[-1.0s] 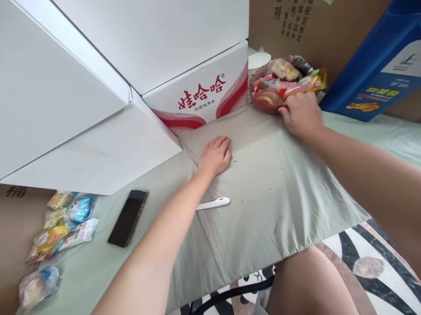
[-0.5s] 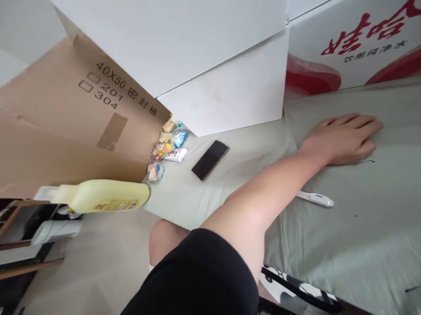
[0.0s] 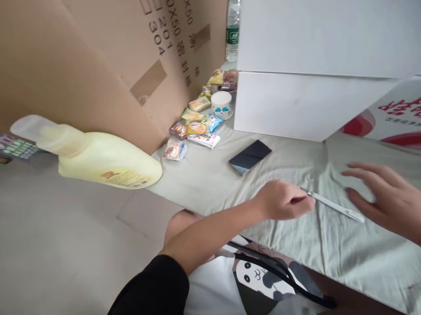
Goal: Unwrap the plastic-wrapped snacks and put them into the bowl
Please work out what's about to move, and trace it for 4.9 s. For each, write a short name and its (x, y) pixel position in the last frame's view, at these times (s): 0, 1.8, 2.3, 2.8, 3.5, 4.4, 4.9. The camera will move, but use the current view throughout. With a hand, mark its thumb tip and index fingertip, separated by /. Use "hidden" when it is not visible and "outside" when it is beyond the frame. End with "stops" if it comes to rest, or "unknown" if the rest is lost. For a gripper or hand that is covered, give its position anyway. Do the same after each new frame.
white paper bowl with blue pattern: (222, 104) (205, 103) (206, 102) (223, 21) (347, 161) (329, 142) (329, 142)
clear plastic bowl: hidden hidden hidden (199, 69) (323, 143) (388, 158) (388, 158)
left hand: (314, 203)/(288, 206) (199, 141)/(193, 152) (199, 140)/(193, 151) (203, 141)/(197, 152) (214, 143)/(207, 153) (214, 138)/(210, 152) (190, 130)/(191, 149)
right hand: (342, 190)/(335, 179) (213, 87)/(214, 86) (214, 102)/(214, 99) (215, 50)/(209, 53) (338, 145)/(314, 162) (246, 157)/(242, 151) (200, 130)/(194, 125)

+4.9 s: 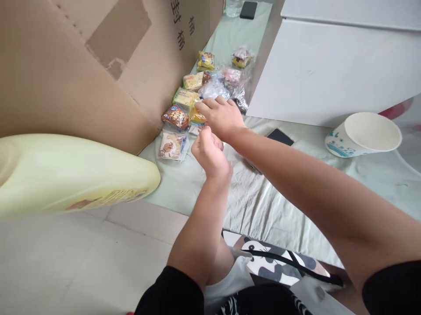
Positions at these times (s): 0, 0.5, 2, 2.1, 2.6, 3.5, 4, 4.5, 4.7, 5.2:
white utility knife: (358, 198) (358, 198) (393, 188) (396, 188) (379, 190) (382, 205) (383, 187) (369, 189) (368, 188) (367, 191)
yellow and blue snack packet bundle: (198, 112) (297, 149) (339, 179) (336, 180) (330, 170) (326, 176) (325, 164) (331, 171) (332, 169) (327, 159)
clear plastic wrap sheet: (198, 112) (297, 149) (341, 180) (340, 182) (334, 173) (326, 176) (326, 165) (331, 171) (332, 169) (327, 159)
left hand: (202, 120)/(206, 148) (323, 165)/(299, 149) (348, 191)/(325, 171) (346, 182)/(321, 171) (333, 165)/(304, 150) (328, 196)/(336, 169) (326, 179)/(326, 170) (326, 187)/(330, 184) (329, 184)/(331, 180) (332, 165)/(310, 157)
right hand: (206, 117)/(196, 110) (301, 170)/(310, 148) (367, 185)/(368, 187) (366, 187)/(367, 182) (356, 188)/(349, 184) (388, 190)/(365, 186) (387, 187)/(364, 184) (361, 187)/(349, 194) (361, 189)/(347, 195) (355, 192)/(358, 195)

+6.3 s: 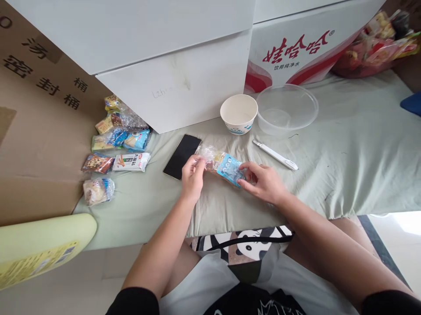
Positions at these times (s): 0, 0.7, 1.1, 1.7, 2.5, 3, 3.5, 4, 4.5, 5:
yellow and blue snack packet bundle: (227, 166) (231, 169) (230, 173) (230, 171) (254, 157) (265, 156) (281, 110) stops
clear plastic wrap sheet: (214, 159) (227, 163) (227, 168) (231, 175) (218, 161) (228, 170) (231, 176) (218, 189) (236, 170) (231, 173)
left hand: (205, 159)/(204, 162) (223, 169)/(215, 176) (227, 173)/(220, 175) (226, 179)/(222, 181) (201, 157)/(201, 171) (188, 156)/(199, 162) (191, 157)/(196, 173) (189, 165)/(194, 175) (186, 157)/(193, 159) (198, 158)/(196, 170)
right hand: (238, 179)/(239, 172) (248, 169)/(240, 166) (241, 173)/(237, 167) (242, 173)/(244, 174) (256, 158)/(252, 148) (263, 157)/(267, 145) unknown

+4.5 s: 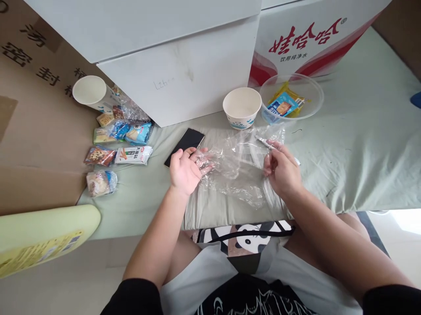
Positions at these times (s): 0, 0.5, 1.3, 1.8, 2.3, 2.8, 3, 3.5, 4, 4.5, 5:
clear plastic wrap sheet: (238, 164) (233, 167) (228, 159) (235, 158) (223, 174) (222, 176) (221, 175) (225, 194) (237, 180) (229, 181) (232, 177)
left hand: (188, 150)/(195, 152) (200, 152)/(198, 164) (202, 161)/(206, 168) (206, 164)/(207, 171) (180, 152)/(183, 163) (170, 148)/(175, 154) (179, 154)/(184, 148) (187, 151)/(191, 150) (213, 186)/(228, 154) (222, 169)/(217, 161) (209, 163)/(212, 152)
right hand: (266, 150)/(266, 144) (265, 149)/(272, 136) (275, 147)/(271, 146) (279, 146)/(273, 143) (260, 160)/(258, 164) (267, 164)/(272, 180) (291, 147)/(288, 162) (231, 194)/(241, 200) (242, 163)/(245, 174) (257, 156)/(244, 154) (240, 174)/(242, 150)

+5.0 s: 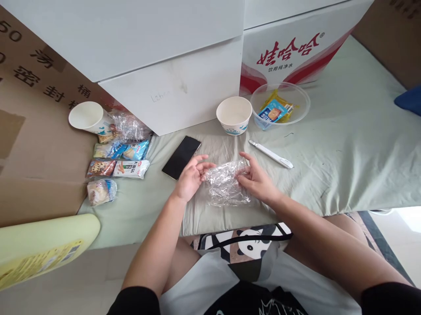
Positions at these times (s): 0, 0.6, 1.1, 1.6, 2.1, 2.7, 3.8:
white paper bowl with blue pattern: (234, 116) (234, 116) (234, 116) (230, 141) (230, 145) stops
white utility knife: (271, 154) (271, 153) (296, 156) stops
clear plastic wrap sheet: (227, 182) (221, 178) (222, 178) (213, 182) (224, 201) (229, 180) (227, 180)
left hand: (204, 169)/(207, 159) (210, 174)/(205, 163) (212, 172)/(207, 164) (215, 178)/(208, 175) (222, 190)/(224, 186) (216, 177)/(211, 171) (219, 180)/(217, 180)
right hand: (235, 178)/(237, 155) (281, 155)/(273, 150) (253, 133)/(248, 119) (251, 145)/(245, 142) (231, 198)/(228, 177) (243, 172)/(239, 160) (232, 183)/(235, 176)

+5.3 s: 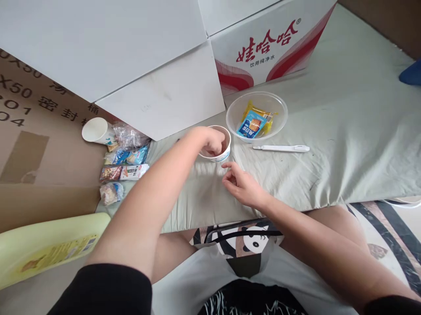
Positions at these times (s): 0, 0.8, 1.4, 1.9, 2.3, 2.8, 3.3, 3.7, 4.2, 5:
white utility knife: (282, 148) (282, 148) (282, 148) (246, 165) (240, 164) (223, 199) (226, 182) (225, 172) (220, 188) (252, 165)
long white wrapped snack packet: (134, 172) (135, 173) (189, 190) (189, 182) (185, 185) (196, 191) (205, 184) stops
right hand: (225, 183)/(219, 170) (218, 187)/(218, 176) (262, 157)/(262, 149) (246, 168)/(242, 161) (240, 173)/(243, 170) (214, 207)/(208, 198) (221, 192)/(223, 195) (220, 183)/(221, 179) (219, 188)/(217, 184) (249, 168)/(247, 165)

